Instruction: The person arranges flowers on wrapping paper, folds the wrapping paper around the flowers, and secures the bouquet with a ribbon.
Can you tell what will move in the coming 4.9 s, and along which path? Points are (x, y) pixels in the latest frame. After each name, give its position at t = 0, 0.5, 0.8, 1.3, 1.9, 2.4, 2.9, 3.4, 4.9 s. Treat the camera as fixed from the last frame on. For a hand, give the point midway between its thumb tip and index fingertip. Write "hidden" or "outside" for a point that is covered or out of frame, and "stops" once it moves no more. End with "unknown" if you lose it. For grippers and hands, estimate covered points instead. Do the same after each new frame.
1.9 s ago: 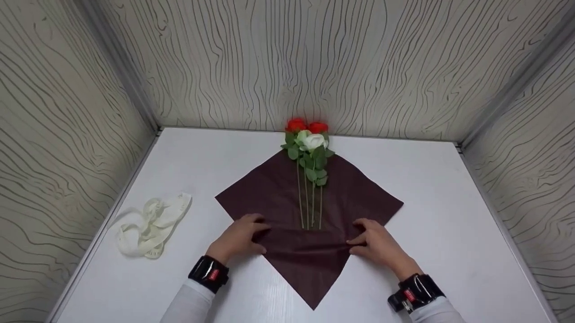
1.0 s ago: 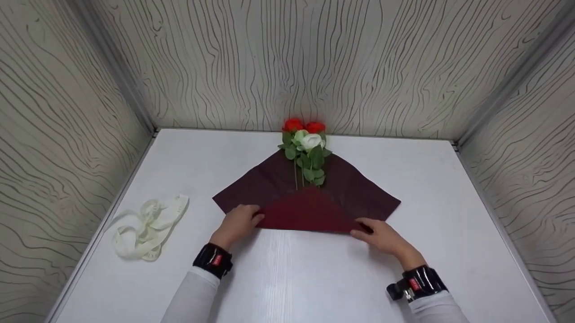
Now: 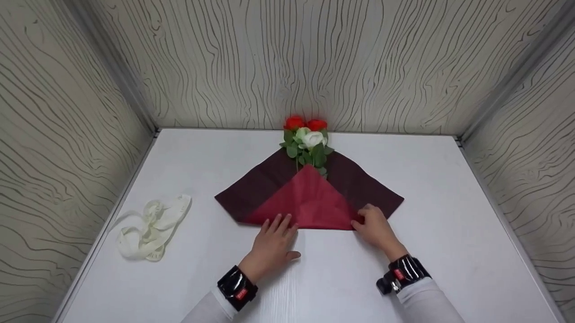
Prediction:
left hand: (305, 246) (301, 245) (301, 245) (301, 244) (293, 243) (254, 244) (294, 241) (308, 246) (270, 244)
right hand: (361, 226) (361, 225) (347, 219) (308, 247) (337, 247) (371, 247) (331, 242) (318, 246) (366, 243)

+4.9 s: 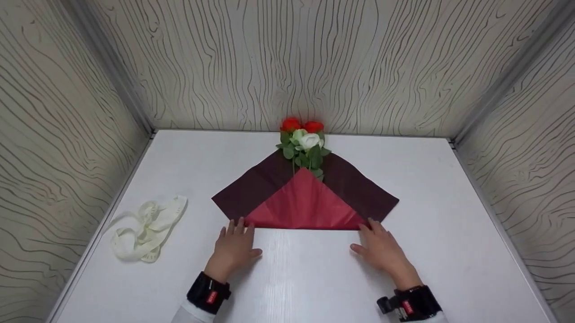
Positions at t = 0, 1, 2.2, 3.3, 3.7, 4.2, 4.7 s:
burgundy wrapping paper: (305, 196) (306, 196) (305, 197) (308, 196) (311, 197) (317, 197) (317, 196)
left hand: (266, 245) (288, 248) (276, 234) (250, 215) (267, 207) (273, 206) (288, 212)
right hand: (362, 243) (350, 249) (312, 241) (312, 240) (312, 239) (334, 238) (353, 245)

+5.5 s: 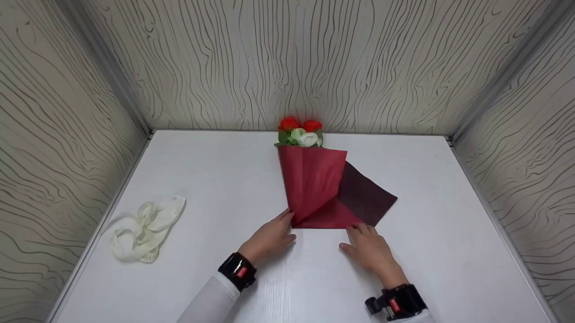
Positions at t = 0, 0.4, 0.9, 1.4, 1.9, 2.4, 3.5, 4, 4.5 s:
burgundy wrapping paper: (323, 191) (323, 191) (324, 192) (321, 198) (319, 212) (321, 213) (321, 219) stops
bunch of red and white roses: (301, 142) (301, 142) (301, 142) (297, 147) (289, 159) (290, 161) (291, 164) stops
left hand: (301, 232) (303, 236) (305, 239) (304, 248) (302, 267) (307, 257) (300, 232) (298, 227) (285, 204)
right hand: (351, 243) (351, 244) (351, 244) (350, 249) (353, 263) (322, 231) (318, 241) (317, 245) (317, 245)

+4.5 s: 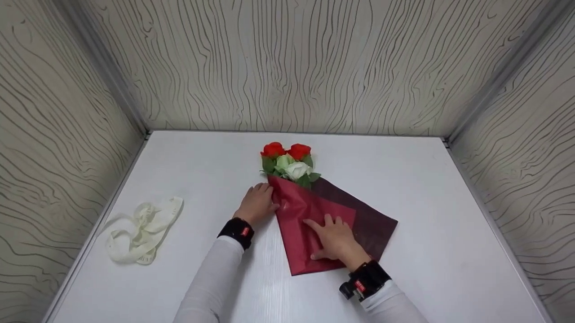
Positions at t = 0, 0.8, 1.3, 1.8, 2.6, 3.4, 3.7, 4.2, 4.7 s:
left hand: (283, 205) (283, 205) (286, 216) (292, 225) (300, 267) (298, 271) (299, 276) (298, 228) (297, 212)
right hand: (315, 246) (315, 247) (313, 246) (312, 233) stops

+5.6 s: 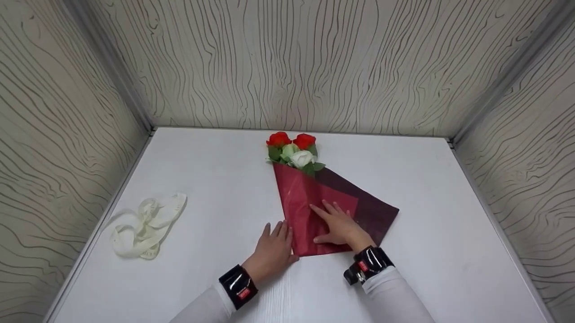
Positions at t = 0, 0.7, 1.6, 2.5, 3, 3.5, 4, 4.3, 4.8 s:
burgundy wrapping paper: (323, 210) (323, 210) (322, 210) (322, 202) (322, 202) (321, 202) (323, 201) (323, 199) (314, 197)
left hand: (302, 249) (300, 244) (313, 257) (316, 250) (316, 250) (316, 250) (316, 250) (317, 251) (313, 256)
right hand: (319, 230) (320, 230) (327, 249) (354, 235) (390, 218) (386, 221) (379, 226) (364, 230) (342, 239)

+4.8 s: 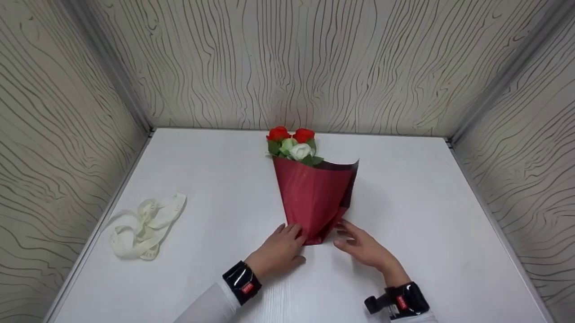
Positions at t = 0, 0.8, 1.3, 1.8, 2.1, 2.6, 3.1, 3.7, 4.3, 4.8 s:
burgundy wrapping paper: (314, 196) (320, 197) (309, 195) (298, 191) (294, 195) (291, 196) (292, 199) (296, 209) stops
bunch of red and white roses: (293, 152) (293, 152) (293, 152) (293, 152) (293, 152) (293, 152) (297, 153) (308, 160) stops
left hand: (312, 255) (322, 251) (323, 255) (315, 255) (310, 239) (308, 237) (305, 243) (305, 254) (305, 245) (307, 243)
right hand: (342, 238) (341, 244) (332, 240) (319, 237) (316, 238) (319, 222) (319, 230) (320, 243) (312, 266) (313, 264)

